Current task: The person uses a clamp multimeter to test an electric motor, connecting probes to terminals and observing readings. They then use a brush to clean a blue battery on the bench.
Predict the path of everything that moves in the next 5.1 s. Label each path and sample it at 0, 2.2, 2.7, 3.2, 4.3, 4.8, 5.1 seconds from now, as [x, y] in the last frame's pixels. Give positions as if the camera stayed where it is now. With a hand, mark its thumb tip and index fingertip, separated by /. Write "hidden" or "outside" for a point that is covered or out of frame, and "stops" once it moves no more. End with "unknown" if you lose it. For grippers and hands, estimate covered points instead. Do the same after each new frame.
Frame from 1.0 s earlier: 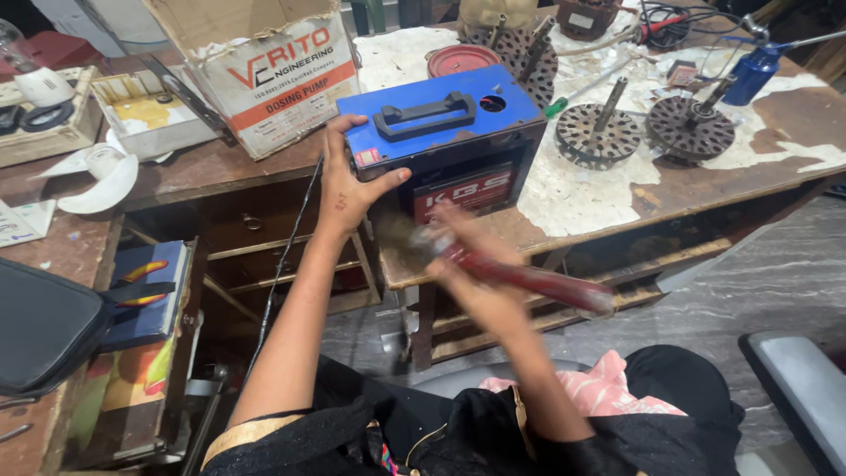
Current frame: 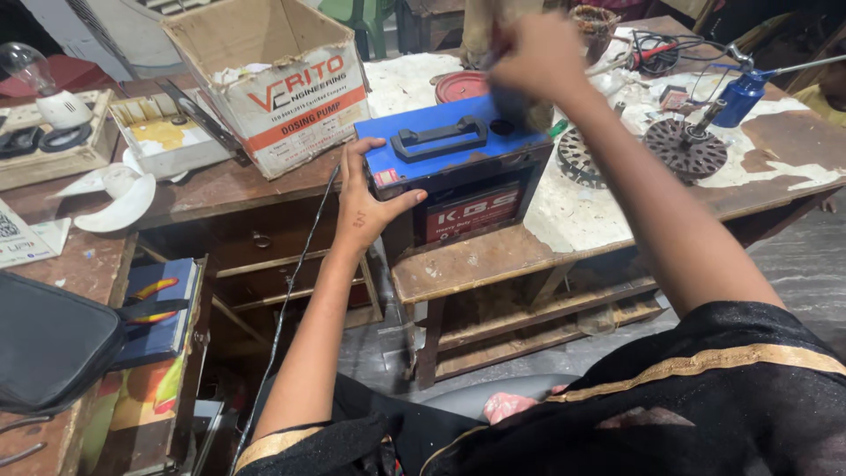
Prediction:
red-handled paint brush: [505, 56] hidden hidden hidden hidden [660, 59] [590, 182]
blue battery box with black handle: [457, 169] [461, 172] [461, 170] [462, 170] [467, 170] [476, 191] [466, 195]
left hand: [433, 189]/[381, 129] [435, 196]/[384, 135] [434, 198]/[384, 138] [439, 194]/[386, 132] [445, 212]/[383, 144] [444, 221]/[382, 155] [446, 130]/[441, 111]

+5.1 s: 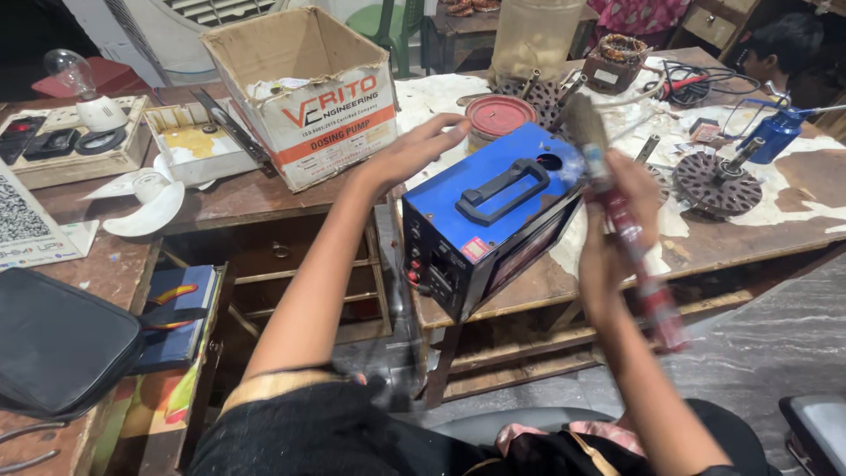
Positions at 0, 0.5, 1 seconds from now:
red-handled paint brush: [621, 218] [563, 197] [605, 202]
blue battery box with black handle: [492, 222] [476, 229] [485, 224]
left hand: [474, 155]/[470, 135] [480, 179]/[475, 148] [437, 137]/[413, 124]
right hand: [591, 192]/[611, 162] [528, 170]/[539, 141] [535, 183]/[540, 143]

